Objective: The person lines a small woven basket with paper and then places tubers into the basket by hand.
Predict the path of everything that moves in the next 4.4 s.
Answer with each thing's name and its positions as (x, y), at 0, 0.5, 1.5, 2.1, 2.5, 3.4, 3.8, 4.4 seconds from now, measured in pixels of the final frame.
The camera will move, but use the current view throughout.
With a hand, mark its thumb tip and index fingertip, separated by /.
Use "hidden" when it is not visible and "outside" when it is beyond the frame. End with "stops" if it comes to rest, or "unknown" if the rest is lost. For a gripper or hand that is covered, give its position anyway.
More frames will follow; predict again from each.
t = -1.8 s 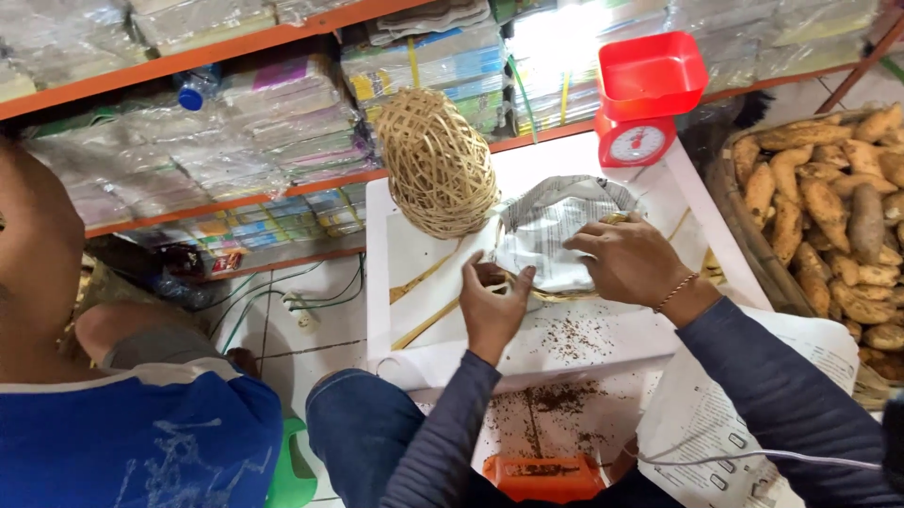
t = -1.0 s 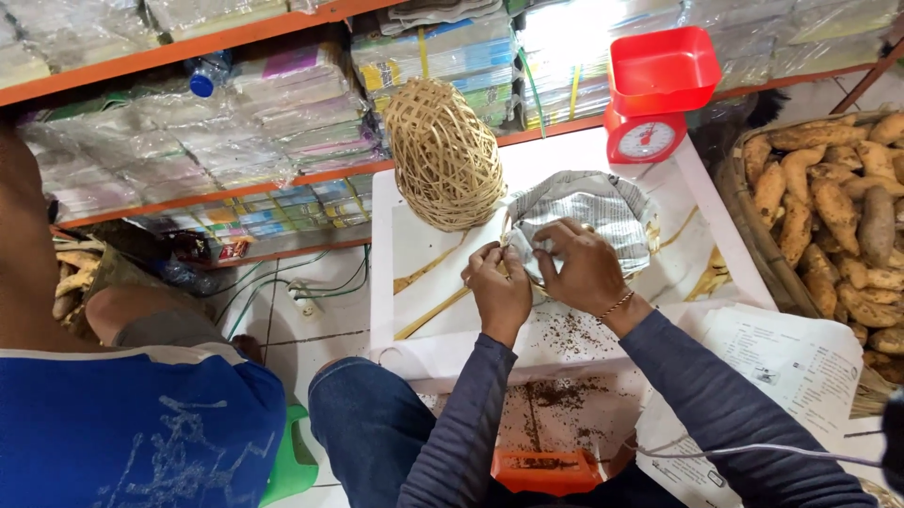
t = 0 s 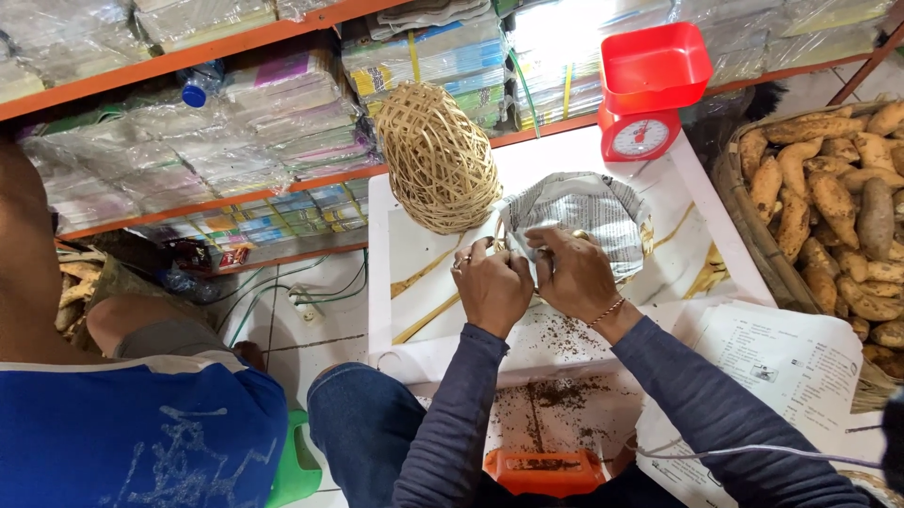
small paper-lined woven basket: (575, 237) (575, 239) (569, 244) (585, 237) (587, 233) (578, 243) (576, 248) (556, 250)
printed paper sheet: (575, 189) (575, 189) (575, 189) (635, 195) (634, 191) (654, 261) (587, 327) (601, 316)
left hand: (514, 257)/(514, 264) (510, 249)/(505, 257) (507, 254)/(494, 239) (516, 228)/(514, 218) (528, 215)/(518, 207) (559, 300)/(557, 297) (505, 300)/(523, 279) (503, 300)/(513, 294)
right hand: (540, 255)/(526, 238) (536, 260)/(525, 244) (645, 210)/(654, 202) (671, 186)/(677, 188) (658, 197)/(666, 199) (727, 206)/(670, 223) (661, 215)/(645, 222) (655, 285)/(650, 283)

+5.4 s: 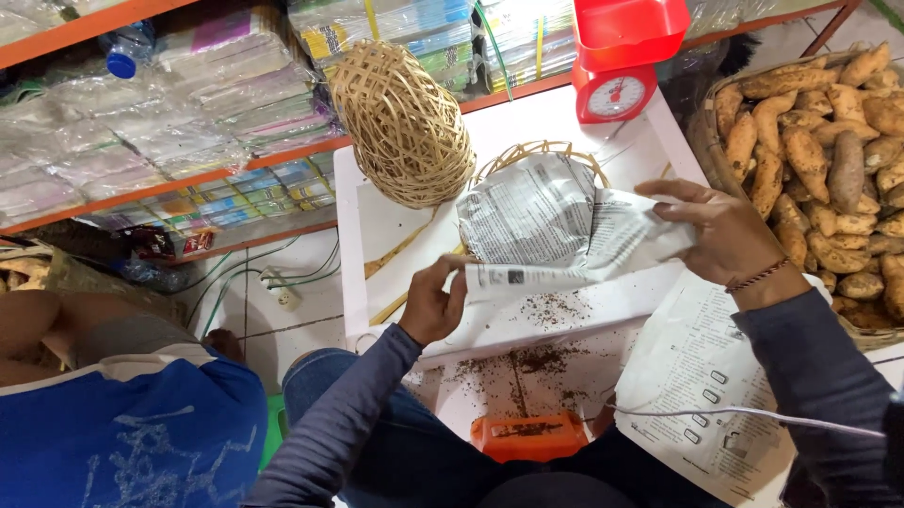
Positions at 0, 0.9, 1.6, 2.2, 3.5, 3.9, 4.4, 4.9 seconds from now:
printed paper sheet: (572, 268) (556, 275) (541, 224) (537, 232) (550, 234) (545, 231) (546, 235) (538, 233)
left hand: (464, 272)/(469, 274) (496, 279)/(503, 274) (455, 242)/(462, 253) (472, 256)/(455, 215) (479, 263)/(468, 247) (453, 246)/(451, 262) (466, 255)/(437, 240) (463, 254)/(451, 239)
right hand: (655, 232)/(643, 204) (623, 242)/(617, 203) (614, 178)/(611, 196) (539, 215)/(530, 165) (625, 201)/(650, 186) (615, 224)/(606, 213) (588, 239)/(616, 194) (598, 246)/(606, 257)

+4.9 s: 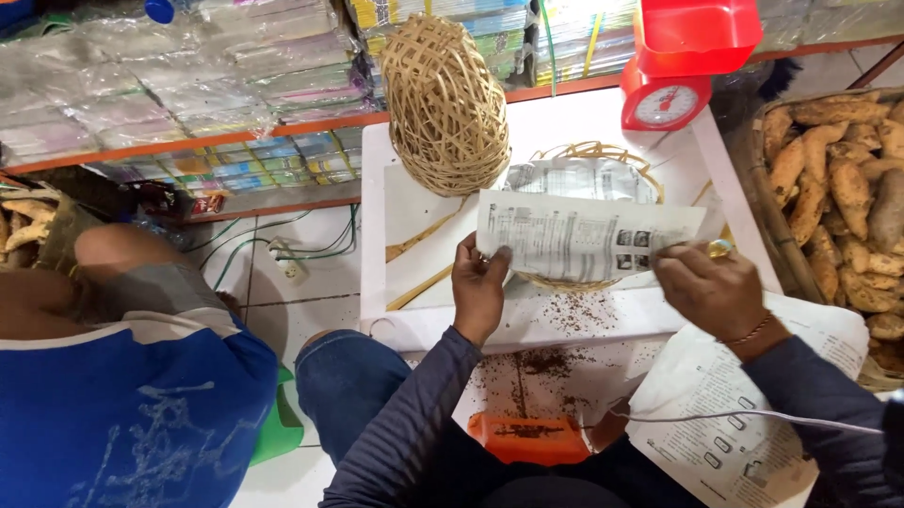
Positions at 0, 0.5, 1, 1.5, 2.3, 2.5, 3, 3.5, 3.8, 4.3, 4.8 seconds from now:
printed paper sheet: (588, 238) (598, 239) (588, 246) (608, 249) (598, 250) (596, 248) (593, 245) (587, 246) (600, 242) (601, 235) (596, 244)
left hand: (506, 250)/(493, 233) (494, 248)/(479, 248) (489, 248)/(483, 245) (524, 271)/(515, 247) (526, 259)/(515, 266) (516, 255)/(512, 267) (515, 253)/(497, 248) (518, 239)/(495, 227) (511, 241)/(496, 229) (505, 250)/(511, 242) (508, 247)/(522, 227)
right hand: (652, 260)/(658, 271) (741, 209)/(732, 214) (525, 217)/(527, 199) (537, 256)/(538, 259) (518, 225)/(522, 209) (520, 224)/(503, 188) (511, 210)/(502, 196) (512, 202)/(508, 188) (518, 234)/(517, 229) (536, 265)/(520, 243) (664, 305)/(663, 249)

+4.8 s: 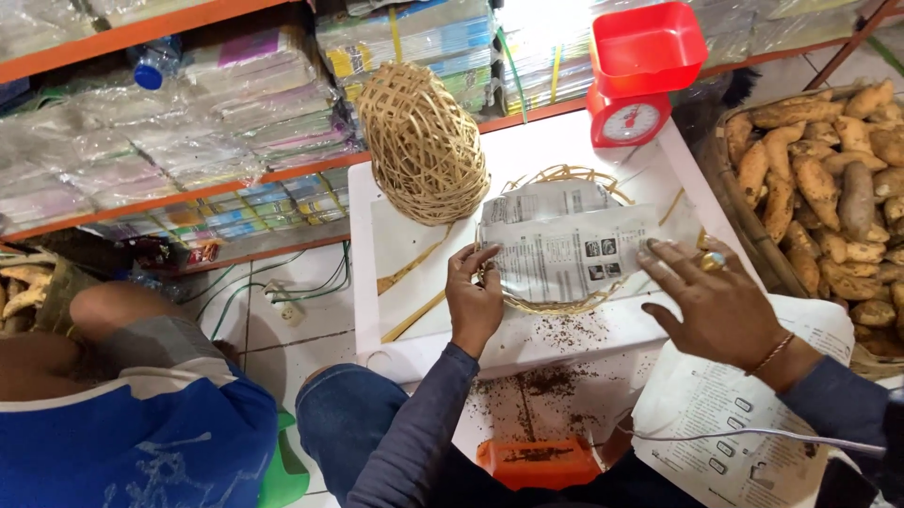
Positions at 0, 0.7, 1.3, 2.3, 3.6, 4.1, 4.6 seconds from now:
left hand: (489, 268)/(500, 248) (632, 257)/(607, 208) (638, 241)/(648, 207) (645, 266)/(650, 201) (643, 263)/(622, 253) (651, 210)/(624, 227) (634, 214)/(612, 213)
right hand: (642, 309)/(633, 256) (658, 262)/(652, 257) (643, 258)/(632, 227) (629, 277)/(625, 270) (619, 286)/(624, 255) (630, 272)/(624, 271) (637, 277)/(636, 238)

